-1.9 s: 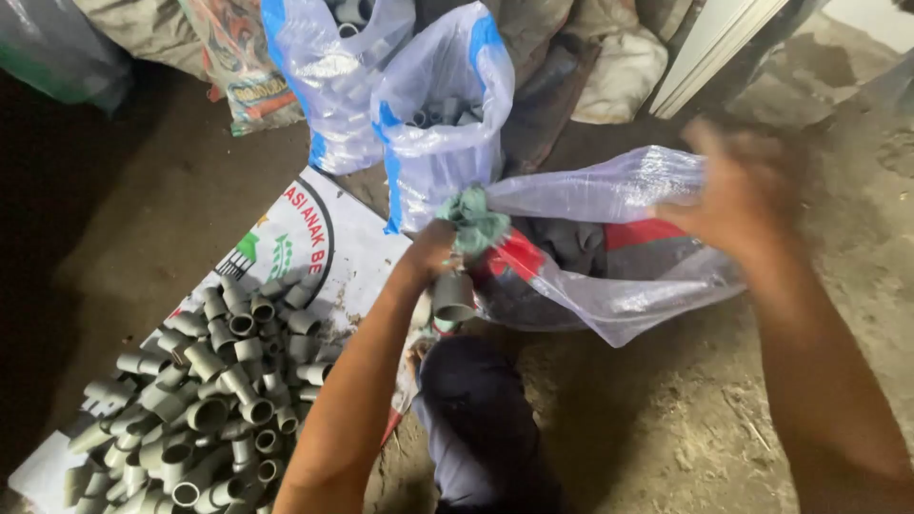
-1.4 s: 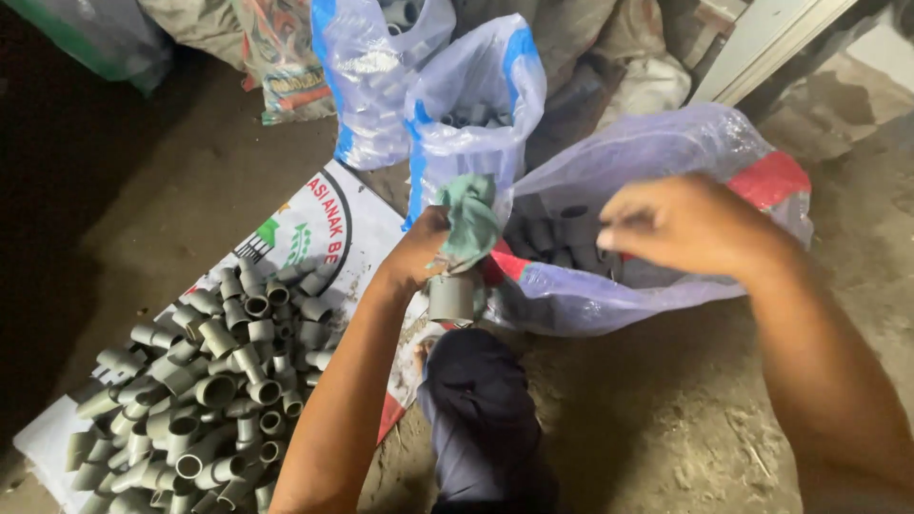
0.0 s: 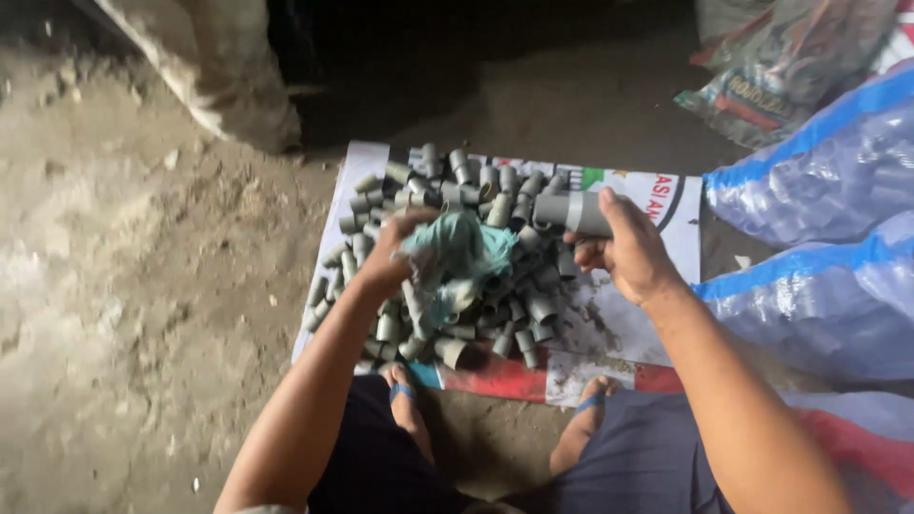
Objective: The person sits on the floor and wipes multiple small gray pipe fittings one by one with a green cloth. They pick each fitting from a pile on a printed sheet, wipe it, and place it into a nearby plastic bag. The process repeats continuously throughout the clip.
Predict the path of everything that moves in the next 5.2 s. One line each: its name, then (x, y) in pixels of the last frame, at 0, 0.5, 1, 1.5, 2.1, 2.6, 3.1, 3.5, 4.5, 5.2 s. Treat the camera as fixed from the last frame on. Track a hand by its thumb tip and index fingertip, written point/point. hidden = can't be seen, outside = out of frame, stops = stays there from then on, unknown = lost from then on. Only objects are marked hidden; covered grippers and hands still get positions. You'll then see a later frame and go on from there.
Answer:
green cloth: (460, 257) (440, 251) (481, 255) (452, 219) (457, 232) (489, 267) (481, 289) (493, 258) stops
gray pipe fitting: (576, 213) (541, 216) (518, 237) (443, 176) (363, 151) (490, 232) (488, 236) (493, 209) (514, 191) (514, 212)
left hand: (443, 235)/(451, 218) (451, 256)/(466, 248) (503, 260)/(499, 275) (400, 185)/(410, 183) (320, 153)/(344, 153) (443, 208)/(462, 233) (451, 215)/(469, 246) (453, 213)/(469, 231) (498, 226)/(503, 256) (513, 259)/(505, 271)
right hand: (604, 190)/(586, 209) (569, 200)/(553, 204) (521, 218)/(513, 243) (468, 287)/(471, 272) (573, 217)/(565, 210) (508, 257)/(514, 300) (490, 273)/(503, 267) (515, 225)/(532, 232) (493, 184)/(503, 179) (511, 229)/(525, 247)

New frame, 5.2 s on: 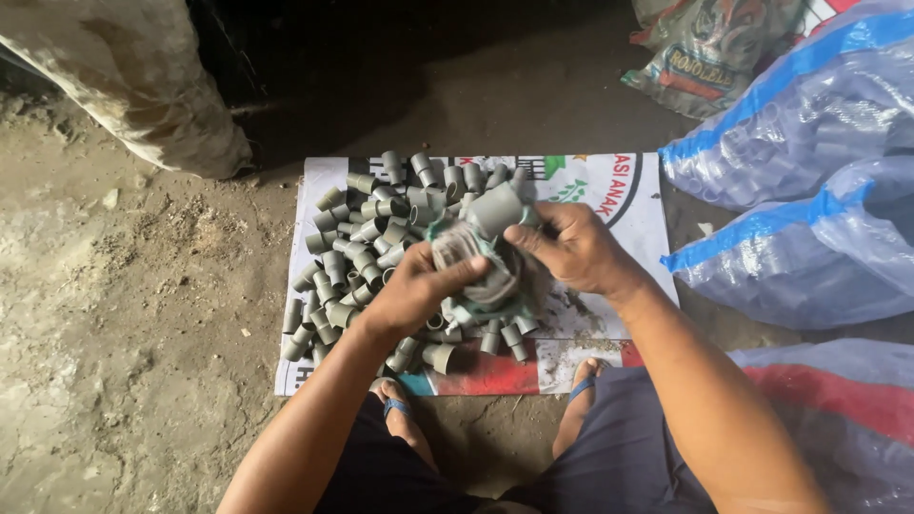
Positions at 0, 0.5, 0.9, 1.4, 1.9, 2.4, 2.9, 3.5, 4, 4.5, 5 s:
green cloth: (478, 268) (485, 229) (448, 209) (458, 225) (473, 205) (499, 208) (487, 265) (477, 265) (468, 275) (475, 266) (487, 279)
gray pipe fitting: (493, 213) (457, 211) hidden hidden hidden (429, 175) (493, 226) (504, 220) (494, 228) (498, 212) (505, 214)
left hand: (498, 261)/(491, 275) (450, 199)/(444, 239) (444, 218)/(447, 247) (492, 251)/(485, 271) (476, 218)/(488, 235) (382, 177)/(408, 184) (445, 212)/(473, 227) (487, 232)/(484, 255) (475, 221)/(478, 239) (508, 266)/(490, 272) (490, 249)/(484, 262)
right hand: (492, 231)/(508, 247) (507, 204)/(517, 212) (448, 238)/(459, 216) (491, 189)/(493, 228) (481, 221)/(488, 202) (595, 166)/(574, 188) (533, 227)/(521, 267) (483, 272)/(500, 253) (493, 229)/(505, 223) (482, 230)/(501, 223) (497, 235)/(500, 230)

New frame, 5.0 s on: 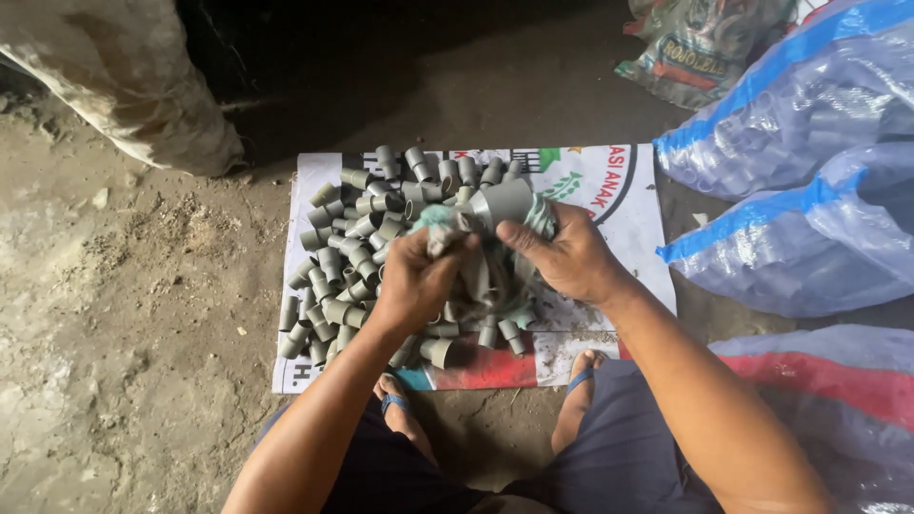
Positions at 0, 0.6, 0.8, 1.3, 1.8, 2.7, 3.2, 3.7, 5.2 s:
green cloth: (483, 271) (472, 273) (480, 265) (467, 254) (452, 246) (417, 271) (446, 297) (421, 252) (352, 211)
gray pipe fitting: (500, 206) (488, 212) (488, 202) (490, 239) (472, 217) outside outside hidden hidden
left hand: (486, 241)/(479, 254) (486, 232)/(473, 249) (482, 228)/(471, 248) (486, 242)/(472, 256) (436, 197)/(448, 219) (411, 214)/(394, 245) (421, 236)/(418, 271) (357, 203)/(375, 196) (310, 240)/(323, 212)
right hand: (492, 227)/(495, 222) (478, 239)/(488, 235) (502, 208)/(516, 224) (473, 256)/(496, 252) (497, 244)/(551, 197) (911, 353)/outside outside outside (569, 229)/(571, 237)

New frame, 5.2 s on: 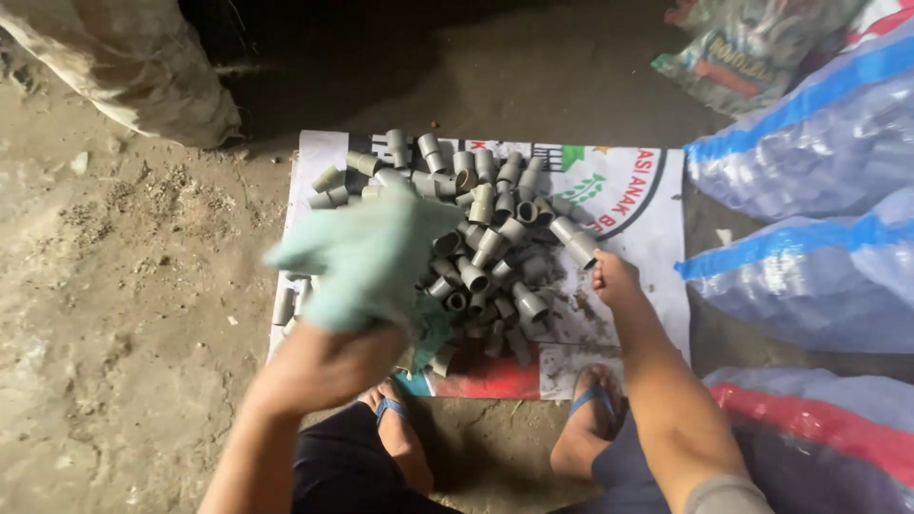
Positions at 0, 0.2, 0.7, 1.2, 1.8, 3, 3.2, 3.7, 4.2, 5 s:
green cloth: (368, 257) (456, 291) (497, 301) (476, 341) (492, 309) (542, 290) (531, 286) (573, 329) (570, 325) (589, 362)
gray pipe fitting: (576, 241) (592, 214) (600, 284) (490, 205) (370, 139) (570, 263) (566, 249) (578, 252) (580, 241) hidden
left hand: (318, 294)/(334, 254) (449, 357)/(450, 308) (538, 386)/(505, 356) (479, 312)/(470, 281) (380, 261)/(361, 228) (578, 343)/(568, 321) (580, 332)/(573, 310) (583, 292)/(564, 306) (540, 278)/(565, 293) (580, 369)/(551, 328)
right hand: (593, 250)/(594, 259) (625, 216)/(627, 220) (645, 289)/(635, 297) (533, 422)/(533, 303) (616, 314)/(602, 294) (565, 276)/(563, 274) (575, 267)/(576, 267) (645, 254)/(634, 245) (615, 270)/(601, 253) (649, 311)/(600, 288)

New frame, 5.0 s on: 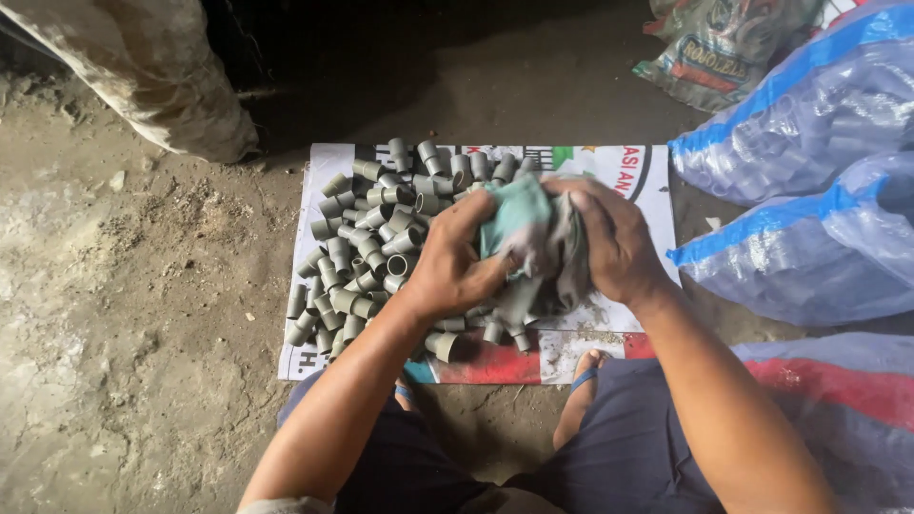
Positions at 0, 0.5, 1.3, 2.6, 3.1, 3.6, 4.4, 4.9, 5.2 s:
green cloth: (531, 243) (509, 298) (505, 236) (525, 247) (502, 262) (501, 236) (509, 231) (545, 247) (547, 229)
gray pipe fitting: hidden hidden hidden (430, 165) (484, 181) (542, 198) (560, 203) (565, 178) (611, 156)
left hand: (524, 247)/(503, 223) (475, 197)/(472, 211) (487, 204)/(489, 212) (367, 146)/(387, 148) (478, 198)/(475, 200) (430, 168)/(455, 171) (479, 249)/(482, 151) (484, 259)/(461, 246) (479, 256)/(476, 233)
right hand: (569, 190)/(537, 184) (504, 254)/(508, 200) (496, 285)/(499, 219) (636, 197)/(606, 209) (486, 284)/(494, 264) (511, 233)/(549, 224) (584, 202)/(567, 209) (623, 157)/(594, 153) (671, 146)/(628, 135)

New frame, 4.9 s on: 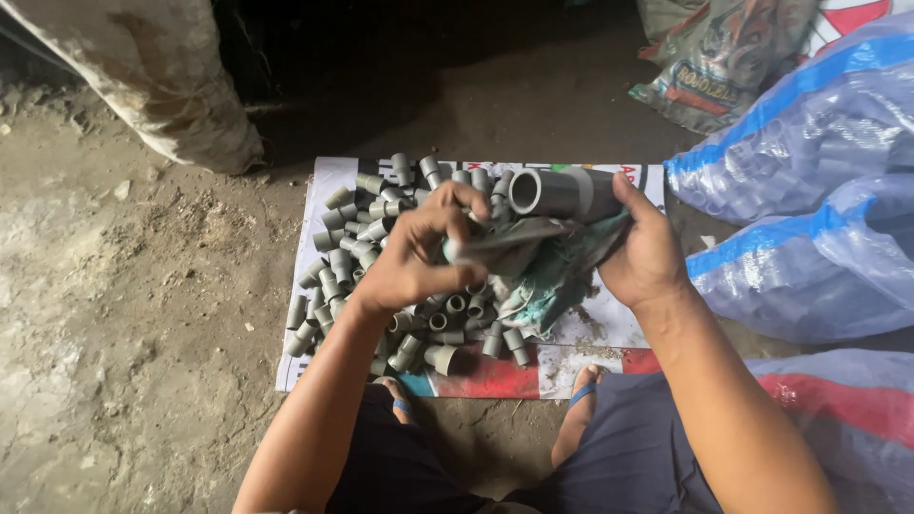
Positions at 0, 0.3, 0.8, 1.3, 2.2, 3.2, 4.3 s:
green cloth: (546, 260) (547, 243) (482, 211) (459, 206) (368, 196) (414, 214) (486, 257)
gray pipe fitting: (564, 194) (609, 174) (572, 230) (534, 264) (581, 299) (631, 198) (527, 219)
left hand: (486, 271)/(464, 258) (480, 269)/(477, 247) (419, 183)/(423, 192) (382, 174)/(421, 173) (256, 162)/(270, 155) (320, 175)/(349, 152) (519, 211)/(484, 242)
right hand: (620, 175)/(592, 170) (665, 164)/(625, 154) (613, 182)/(576, 188) (560, 205)/(543, 222) (547, 267)/(529, 223) (674, 161)/(638, 164) (540, 236)/(548, 196)

